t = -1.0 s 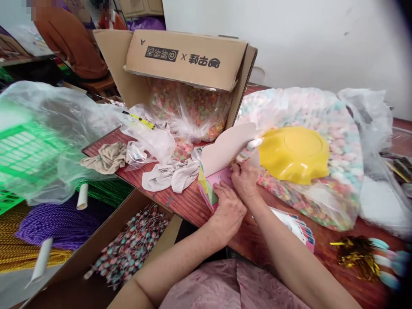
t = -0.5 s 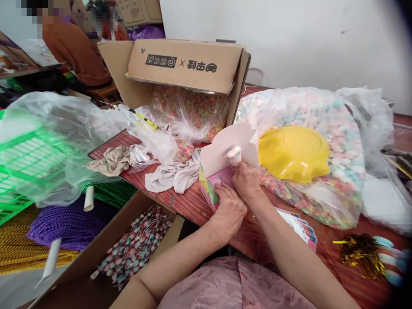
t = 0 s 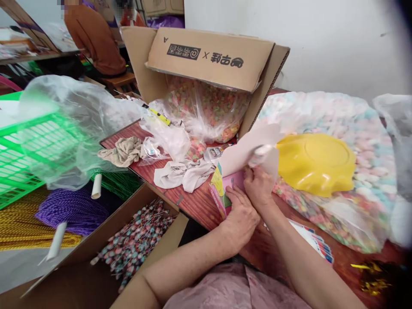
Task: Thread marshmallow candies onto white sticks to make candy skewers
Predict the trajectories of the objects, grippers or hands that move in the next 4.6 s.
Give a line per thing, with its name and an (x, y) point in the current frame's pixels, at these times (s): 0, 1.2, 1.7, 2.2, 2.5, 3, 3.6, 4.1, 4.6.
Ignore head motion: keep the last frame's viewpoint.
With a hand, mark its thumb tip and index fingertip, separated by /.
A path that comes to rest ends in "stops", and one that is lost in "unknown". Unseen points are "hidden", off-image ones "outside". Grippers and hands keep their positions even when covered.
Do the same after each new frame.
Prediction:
pink scalloped cardboard bouquet holder: (237, 168) (243, 177) (244, 172) (245, 175) (243, 171) stops
wrapped marshmallow skewer: (257, 157) (388, 272) (395, 257) (403, 235) (290, 171) (266, 162) (260, 160) (260, 160) (265, 161)
left hand: (249, 210)/(242, 193) (247, 229)/(246, 194) (250, 226)/(250, 186) (245, 220)/(241, 206) (241, 218)/(242, 205) stops
right hand: (247, 168)/(244, 175) (298, 252)/(298, 253) unknown

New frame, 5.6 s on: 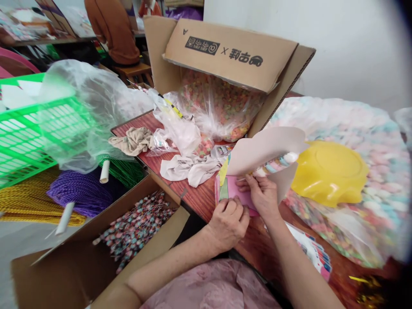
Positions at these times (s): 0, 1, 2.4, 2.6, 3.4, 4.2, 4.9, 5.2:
pink scalloped cardboard bouquet holder: (250, 170) (251, 170) (264, 181) (264, 181) (265, 174) (261, 167) (294, 207) (291, 220)
wrapped marshmallow skewer: (274, 166) (250, 162) (331, 213) (302, 217) stops
white foam block: hidden hidden hidden hidden hidden (257, 178) (297, 201) (289, 200)
left hand: (245, 217)/(245, 206) (244, 216)/(245, 209) (235, 206)/(239, 186) (240, 173)/(223, 139) (249, 171)/(244, 167) (248, 166)/(242, 161) (268, 207)/(282, 184) outside/(312, 286)
right hand: (245, 174)/(241, 180) (237, 173)/(232, 178) (329, 239)/(331, 252) unknown

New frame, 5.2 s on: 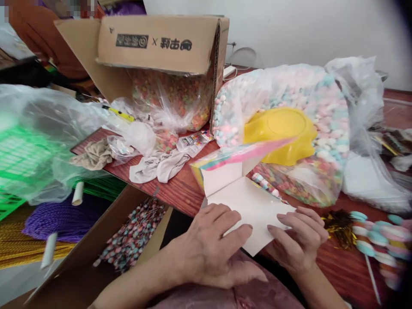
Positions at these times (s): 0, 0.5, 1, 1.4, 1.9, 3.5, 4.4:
pink scalloped cardboard bouquet holder: (237, 187) (236, 185) (214, 167) (217, 175) (215, 176) (213, 142) (214, 159)
white foam block: (215, 170) (210, 172) (205, 174) (203, 178) (208, 182) (223, 186) (210, 173)
left hand: (262, 277)/(249, 235) (240, 238)/(239, 235) (221, 229)/(225, 229) (204, 240)/(209, 242) (202, 242)/(206, 243) (214, 248)/(209, 250) (218, 238)/(215, 240)
right hand: (271, 226)/(269, 232) (269, 224)/(272, 231) (281, 177)/(274, 172) (235, 162)/(226, 164) (222, 171)/(207, 167) (265, 196)/(254, 203) (224, 177)/(219, 181)

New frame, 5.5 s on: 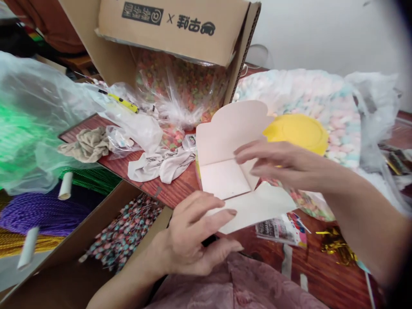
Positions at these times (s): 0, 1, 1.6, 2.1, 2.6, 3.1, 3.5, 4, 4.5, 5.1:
pink scalloped cardboard bouquet holder: (236, 167) (238, 153) (234, 147) (232, 142) (231, 141) (226, 143) (224, 146) (236, 159) (237, 158) (213, 163)
white foam block: (225, 179) (244, 160) (229, 142) (223, 139) hidden hidden hidden hidden hidden hidden
left hand: (236, 244)/(232, 220) (214, 199)/(212, 182) (216, 190)/(216, 173) (219, 192)/(222, 169) (218, 192)/(218, 171) (214, 190)/(216, 171) (214, 189)/(214, 170) (229, 212)/(229, 191) (268, 216)/(257, 171) (251, 208)/(247, 166)
right hand: (254, 173)/(237, 166) (262, 180)/(289, 156) (245, 174)/(243, 152) (225, 171)/(224, 146) (220, 171)/(217, 147) (218, 160)/(214, 154) (218, 166)/(222, 154) (265, 180)/(251, 174) (308, 222)/(299, 213) (317, 227)/(309, 214)

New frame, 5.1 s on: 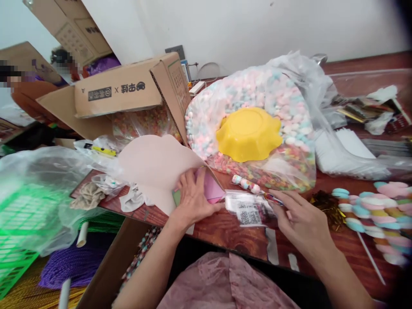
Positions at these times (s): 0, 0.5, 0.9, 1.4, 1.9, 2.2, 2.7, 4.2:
pink scalloped cardboard bouquet holder: (175, 178) (166, 182) (163, 183) (163, 185) (164, 183) (159, 187) (151, 192) (157, 202)
left hand: (222, 205)/(205, 170) (204, 191)/(194, 170) (195, 192)/(188, 173) (200, 196)/(183, 177) (204, 200)/(190, 185) (205, 203)/(182, 188) (200, 205)/(175, 197) (199, 209)/(176, 193)
right hand: (273, 203)/(266, 193) (215, 204)/(202, 180) (205, 203)/(195, 183) (202, 206)/(191, 197) (203, 208)/(185, 198) (199, 210)/(182, 199) unknown

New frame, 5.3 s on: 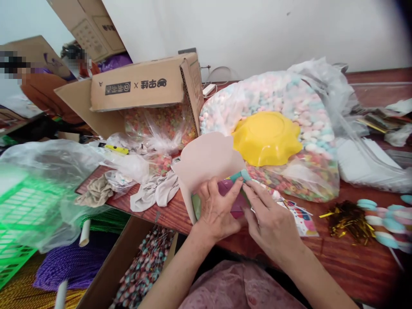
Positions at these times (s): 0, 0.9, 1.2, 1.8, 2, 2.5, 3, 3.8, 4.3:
pink scalloped cardboard bouquet holder: (211, 180) (193, 187) (193, 186) (203, 177) (203, 177) (201, 177) (199, 180) (197, 183) (195, 183)
left hand: (243, 212)/(241, 179) (238, 211)/(232, 184) (238, 211)/(235, 187) (242, 207)/(233, 176) (239, 208)/(234, 177) (237, 208)/(231, 178) (235, 210)/(228, 181) (237, 207)/(222, 182) (229, 209)/(222, 186)
right hand: (251, 205)/(241, 184) (247, 193)/(243, 191) (243, 190)/(237, 189) (240, 187)/(236, 174) (238, 189)/(233, 178) (239, 191)/(234, 178) (237, 193)/(230, 182) (240, 197)/(233, 188) (234, 192)/(226, 183)

